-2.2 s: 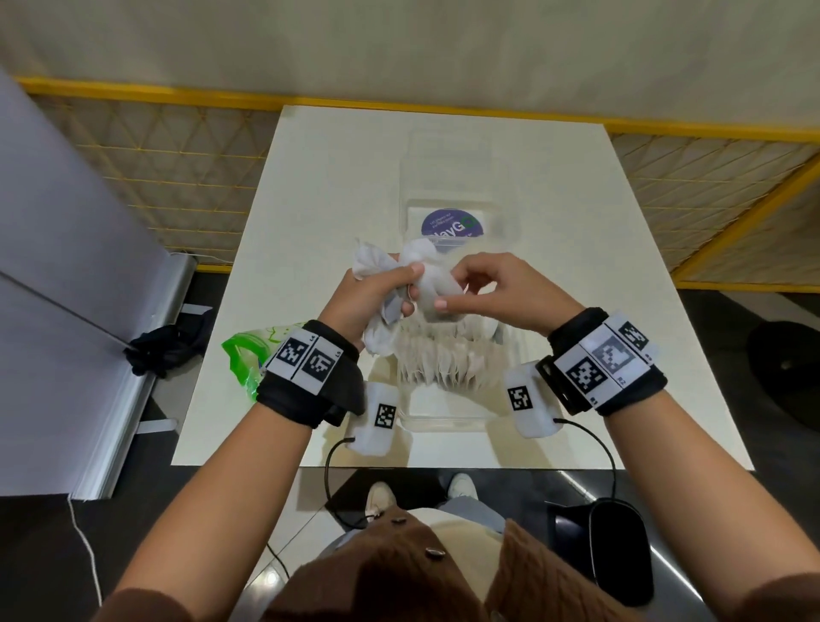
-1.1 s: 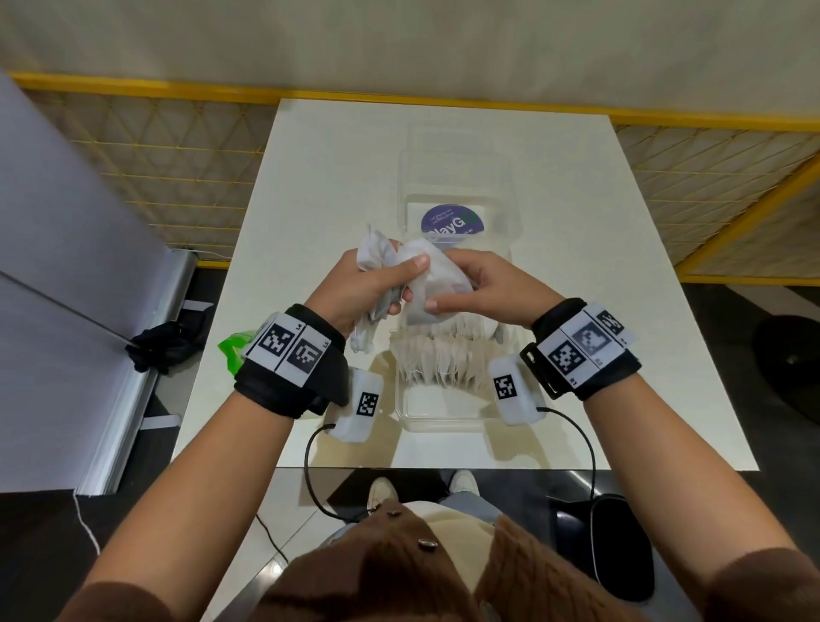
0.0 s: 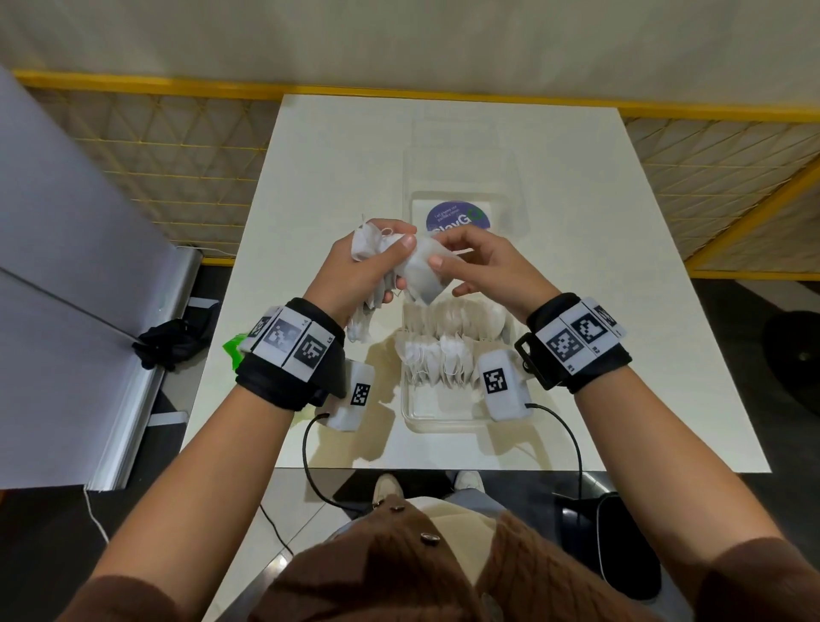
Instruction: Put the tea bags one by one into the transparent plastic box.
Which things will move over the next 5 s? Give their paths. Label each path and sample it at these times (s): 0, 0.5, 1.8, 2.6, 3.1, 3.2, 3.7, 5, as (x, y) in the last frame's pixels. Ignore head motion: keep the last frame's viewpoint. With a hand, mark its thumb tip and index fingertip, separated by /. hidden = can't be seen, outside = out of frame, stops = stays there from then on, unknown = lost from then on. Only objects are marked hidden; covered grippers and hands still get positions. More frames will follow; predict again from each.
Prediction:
bunch of white tea bags: (369, 260) (361, 263) (379, 298) (388, 303) (401, 314) (408, 316) (448, 330) (471, 394)
white tea bag: (425, 267) (431, 255) (440, 275) (451, 270) (468, 286) (478, 291) (520, 314) (499, 353)
left hand: (409, 234)/(412, 234) (410, 226)/(412, 235) (421, 260)/(428, 288) (438, 273)/(446, 273) (456, 295)/(461, 281) (465, 299)/(473, 287) (499, 305)/(502, 318) (510, 387)/(507, 396)
right hand: (432, 259)/(431, 245) (437, 254)/(431, 223) (454, 304)/(447, 282) (465, 255)/(464, 236) (480, 288)/(469, 255) (485, 295)/(465, 269) (542, 310)/(525, 291) (500, 369)/(513, 357)

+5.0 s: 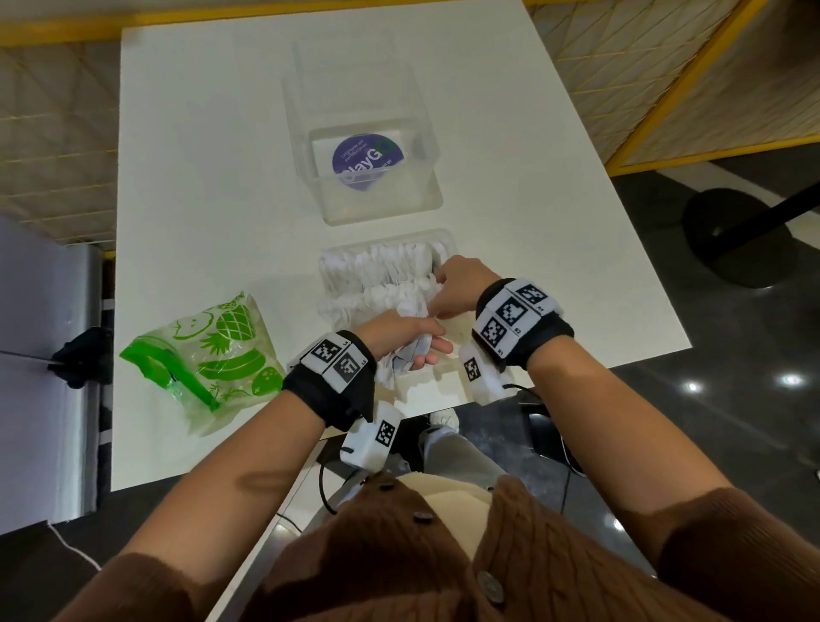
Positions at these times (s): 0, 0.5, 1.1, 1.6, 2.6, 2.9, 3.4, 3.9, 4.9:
bunch of white tea bags: (407, 344) (378, 331) (377, 287) (334, 304) (269, 320) (271, 299) (301, 274) (304, 270) (308, 259)
left hand: (445, 328)/(444, 337) (416, 288)/(422, 297) (366, 237)/(391, 233) (312, 217)/(372, 242) (275, 271)/(276, 254) (268, 269)/(257, 227) (267, 246)/(266, 214) (279, 252)/(276, 237) (299, 255)/(288, 231)
right hand: (433, 311)/(443, 297) (434, 311)/(437, 294) (419, 231)/(428, 235) (341, 265)/(324, 249) (326, 234)/(325, 233) (332, 211)/(345, 234) (303, 276)/(324, 280) (309, 217)/(330, 248) (310, 219)/(321, 234)

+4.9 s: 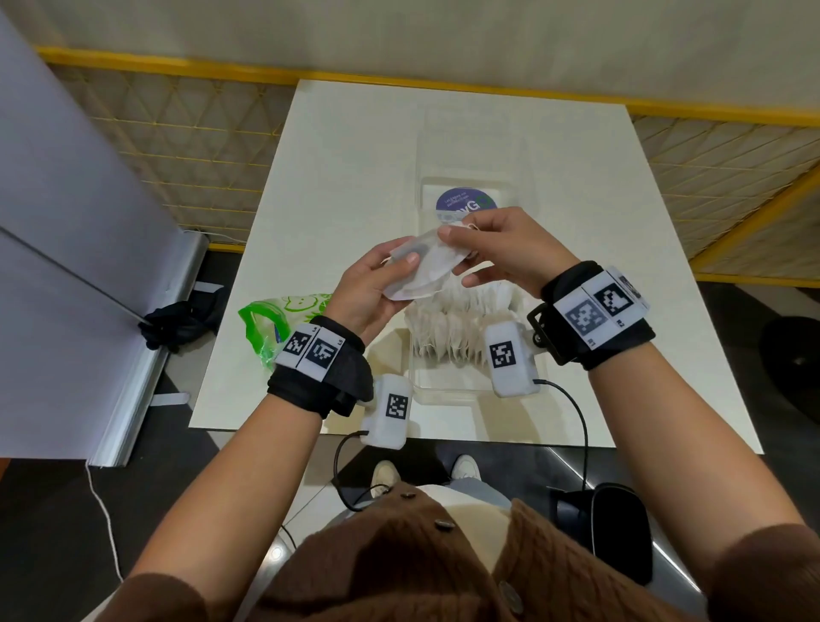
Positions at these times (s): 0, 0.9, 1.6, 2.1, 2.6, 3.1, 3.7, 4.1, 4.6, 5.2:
bunch of white tea bags: (424, 264) (427, 267) (446, 245) (457, 240) (429, 235) (442, 244) (451, 262) (456, 258) (461, 260) (503, 280)
left hand: (417, 259)/(415, 239) (410, 254)/(409, 245) (451, 260)/(440, 244) (426, 249)/(432, 237) (429, 231)/(438, 220) (442, 238)/(433, 225) (458, 269)/(447, 232) (450, 269)/(447, 251) (456, 270)/(451, 248) (493, 291)/(495, 271)
right hand: (439, 231)/(440, 247) (448, 251)/(464, 247) (463, 235)/(449, 202) (489, 212)/(486, 200) (454, 217)/(452, 237) (449, 231)/(450, 226) (472, 247)/(468, 244) (472, 246)/(472, 226) (487, 252)/(475, 241) (524, 275)/(508, 262)

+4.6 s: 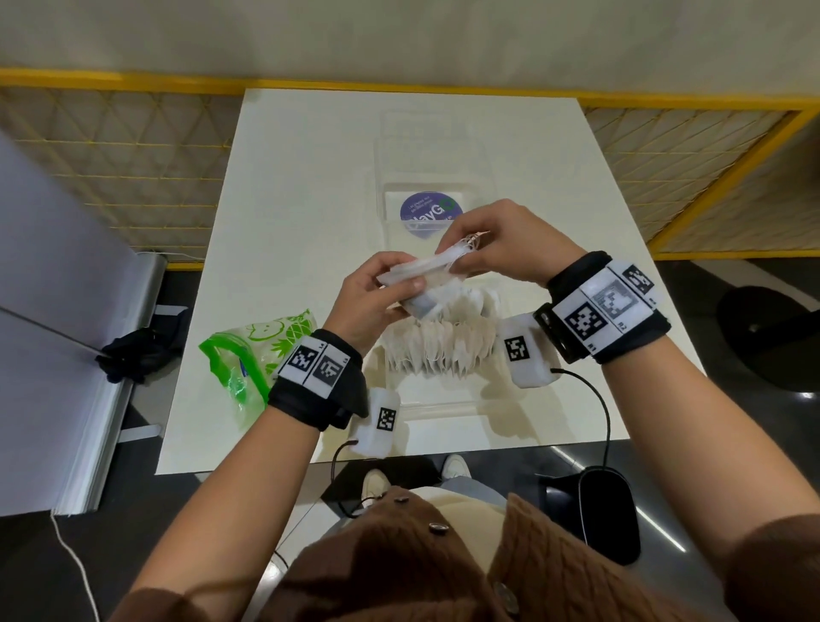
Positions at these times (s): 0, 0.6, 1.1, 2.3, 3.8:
bunch of white tea bags: (428, 276) (472, 293) (557, 329) (493, 334) hidden
left hand: (424, 286)/(416, 265) (463, 304)/(464, 283) (540, 352)/(539, 334) (492, 359)/(465, 332) (392, 366)/(379, 350)
right hand: (454, 266)/(440, 256) (493, 286)/(476, 274) (574, 312)/(572, 318) (503, 315)/(508, 319) (484, 331)/(491, 324)

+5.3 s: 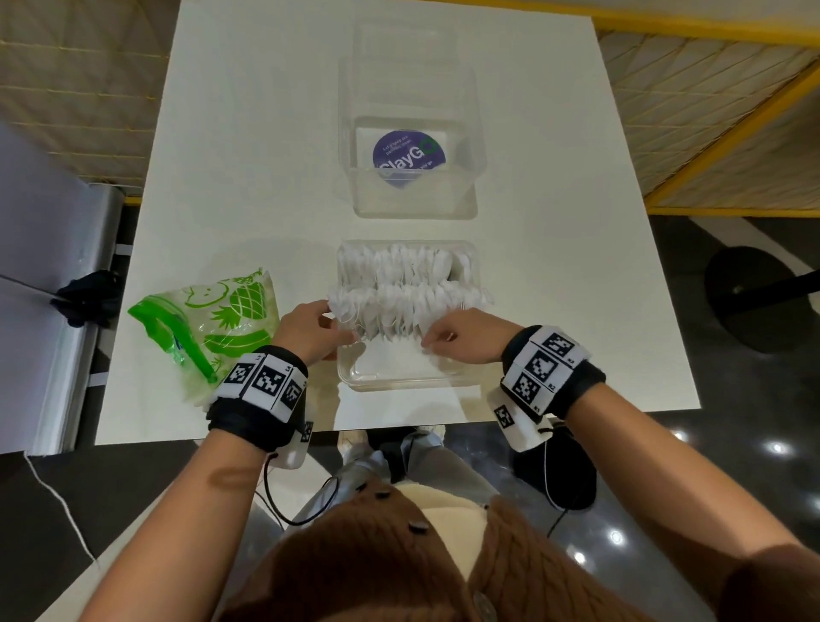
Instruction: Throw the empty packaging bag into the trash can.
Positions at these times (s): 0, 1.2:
left hand: (356, 336)/(350, 319) (211, 373)/(224, 343)
right hand: (428, 341)/(422, 345) (197, 403)/(176, 290)

